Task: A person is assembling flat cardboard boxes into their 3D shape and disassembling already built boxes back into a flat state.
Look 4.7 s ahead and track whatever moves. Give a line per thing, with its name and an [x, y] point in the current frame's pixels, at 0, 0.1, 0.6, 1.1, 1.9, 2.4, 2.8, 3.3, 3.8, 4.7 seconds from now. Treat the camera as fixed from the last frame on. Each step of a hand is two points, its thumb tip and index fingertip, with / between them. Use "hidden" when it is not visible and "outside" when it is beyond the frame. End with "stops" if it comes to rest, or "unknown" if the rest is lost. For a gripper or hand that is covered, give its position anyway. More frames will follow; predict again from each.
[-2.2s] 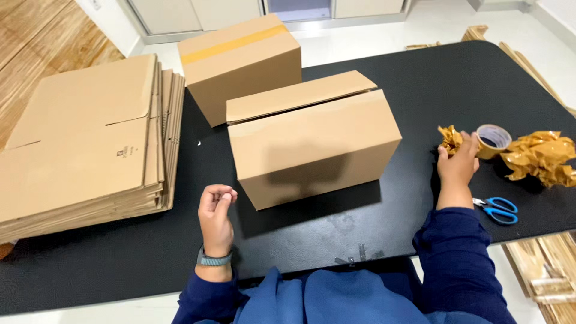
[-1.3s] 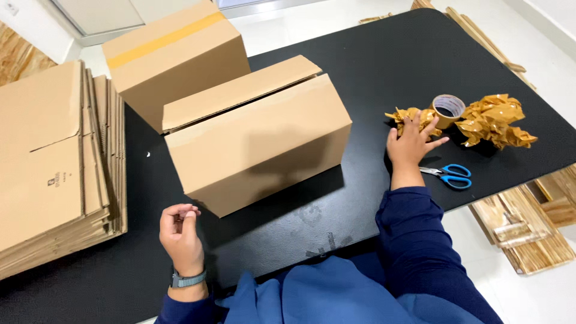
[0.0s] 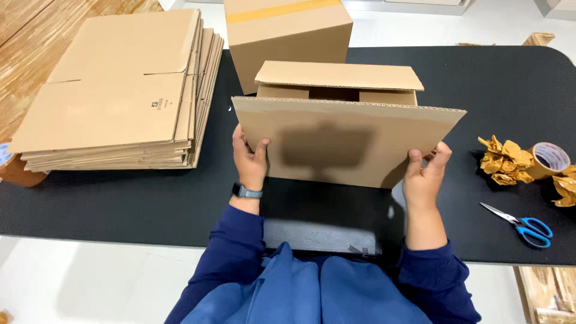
brown cardboard box: [340, 126] [338, 126] [337, 128] [341, 128] [365, 125] [357, 120] [360, 120] [361, 125] [372, 122] [390, 96]
left hand: [269, 136]/[242, 118] [265, 131]/[236, 112] [350, 205]/[298, 145] [314, 179]/[292, 147] [293, 162]/[285, 152] [297, 159]/[288, 150] [298, 161]/[290, 154] [308, 172]/[287, 143] [319, 185]/[315, 164] [290, 69]/[293, 62]
right hand: [415, 149]/[430, 145] [407, 151]/[424, 147] [319, 200]/[333, 182] [389, 156]/[420, 133] [445, 149]/[457, 152] [385, 163]/[391, 156] [349, 125]/[359, 111] [369, 150]/[388, 122] [349, 198]/[385, 202] [396, 178]/[436, 168]

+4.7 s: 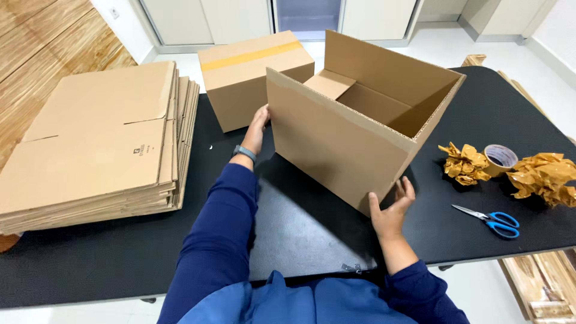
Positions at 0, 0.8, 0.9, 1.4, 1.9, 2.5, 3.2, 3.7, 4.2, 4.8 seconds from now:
brown cardboard box: [356, 121] [358, 133] [357, 137] [354, 136] [350, 140] [350, 134] [354, 134] [354, 150] [344, 125] [350, 115]
strip of yellow-brown packing tape: hidden hidden hidden hidden hidden hidden hidden [349, 203] [337, 176] [348, 168]
left hand: [265, 108]/[267, 101] [342, 230]/[342, 209] [340, 215]/[345, 198] [350, 165]/[356, 148] [332, 204]/[325, 157] [334, 228]/[291, 197] [291, 205]/[273, 178] [262, 194]/[266, 169] [268, 168]/[262, 161] [332, 157]/[327, 131]
right hand: [374, 193]/[407, 180] [403, 178]/[410, 171] [404, 180]/[410, 172] [396, 181]/[403, 170] [390, 182]/[400, 171] [416, 166]/[428, 155] [433, 188]/[443, 162] [440, 176]/[452, 159] [393, 177]/[409, 165] [377, 190]/[402, 177]

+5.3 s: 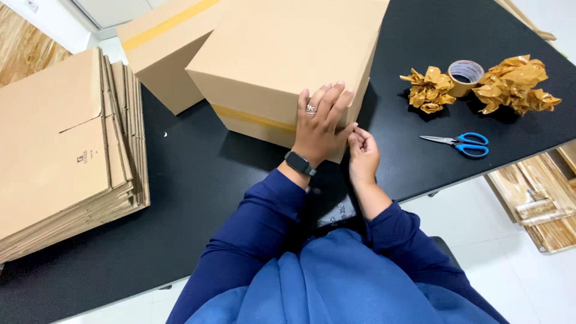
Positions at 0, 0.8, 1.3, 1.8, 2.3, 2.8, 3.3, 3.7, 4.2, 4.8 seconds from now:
brown cardboard box: [288, 67] [286, 68] [286, 68] [281, 72] [287, 67] [287, 69] [273, 66] [270, 71] [268, 73] [264, 68]
strip of yellow-brown packing tape: [263, 121] [260, 121] [268, 128] [265, 129] [313, 125] [321, 135] [317, 123] [320, 133] [317, 156] [301, 121]
left hand: [359, 123]/[353, 92] [358, 129]/[354, 91] [356, 130]/[355, 91] [361, 122]/[359, 81] [265, 107]/[254, 74] [293, 101]/[280, 70] [263, 119]/[243, 86] [282, 115]/[257, 93] [277, 124]/[259, 86] [274, 119]/[270, 92]
right hand: [351, 136]/[356, 128] [351, 136]/[351, 134] [344, 160]/[338, 162] [314, 175]/[323, 180] [367, 125]/[378, 133] [376, 132]/[380, 137] [348, 142]/[353, 128] [376, 129]/[375, 140] [384, 148]/[382, 150] [283, 140]/[305, 124]

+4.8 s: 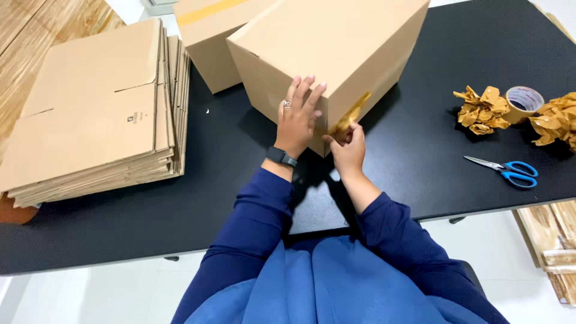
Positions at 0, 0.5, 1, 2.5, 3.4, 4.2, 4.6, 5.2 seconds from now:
strip of yellow-brown packing tape: [349, 119] [355, 121] [345, 146] [335, 184] [339, 178] [316, 164] [324, 173] [321, 183]
left hand: [323, 112]/[325, 85] [332, 111]/[333, 85] [330, 108]/[332, 83] [330, 185]/[334, 179] [330, 193]/[332, 185] [327, 178]/[314, 157] [321, 174]/[308, 161] [318, 174]/[314, 164]
right hand: [322, 136]/[347, 124] [332, 141]/[361, 129] [327, 151]/[349, 147] [345, 198]/[333, 194] [340, 175]/[339, 168] [321, 183]/[319, 172] [327, 178]/[333, 168] [324, 183]/[325, 157]

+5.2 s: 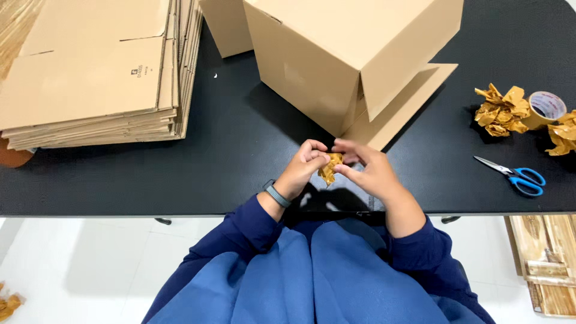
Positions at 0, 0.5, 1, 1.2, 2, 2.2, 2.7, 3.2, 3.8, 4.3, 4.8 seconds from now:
brown cardboard box: [351, 56] [351, 56] [351, 56] [351, 56] [351, 56] [351, 56] [351, 56] [351, 56] [352, 40] [361, 44] [364, 41]
strip of yellow-brown packing tape: [330, 167] [335, 148] [334, 148] [355, 141] [511, 113] [498, 114] [499, 114] [499, 113] hidden hidden hidden
left hand: [328, 158]/[324, 147] [333, 155]/[325, 143] [326, 152]/[324, 152] [334, 164]/[333, 162] [327, 161]/[325, 158] [328, 163]/[327, 160] [330, 163]/[330, 160] [327, 160]/[326, 157] [364, 92]/[388, 71] [369, 80]/[372, 64] [374, 81]/[377, 64]
right hand: [334, 168]/[340, 140] [344, 150]/[348, 143] [337, 159]/[337, 148] [365, 145]/[364, 145] [507, 116]/[514, 111] [490, 121]/[500, 119] [491, 126]/[520, 116] [488, 121]/[520, 105] [406, 127]/[418, 107] [391, 134]/[388, 127] [366, 100]/[370, 89]

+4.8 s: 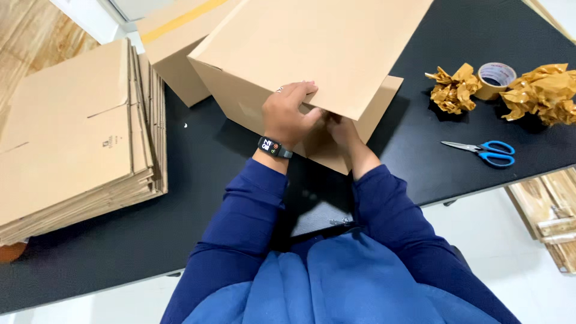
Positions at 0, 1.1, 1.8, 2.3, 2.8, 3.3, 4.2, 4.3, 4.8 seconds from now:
brown cardboard box: [306, 67] [309, 70] [325, 81] [327, 85] [336, 78] [351, 97] [345, 102] [347, 100] [353, 112]
left hand: [318, 105]/[315, 90] [351, 150]/[320, 103] [268, 156]/[258, 138] [244, 146]/[237, 128] [267, 146]/[234, 120] [292, 169]/[308, 147] [309, 183]/[315, 158] [307, 180]/[310, 155] [241, 153]/[216, 142]
right hand: [323, 119]/[325, 107] [331, 166]/[333, 167] [341, 119]/[389, 91] [407, 141]/[404, 127] [401, 118]/[429, 92] [444, 122]/[444, 114] [361, 141]/[375, 130] [366, 138]/[380, 127] [407, 123]/[406, 111]

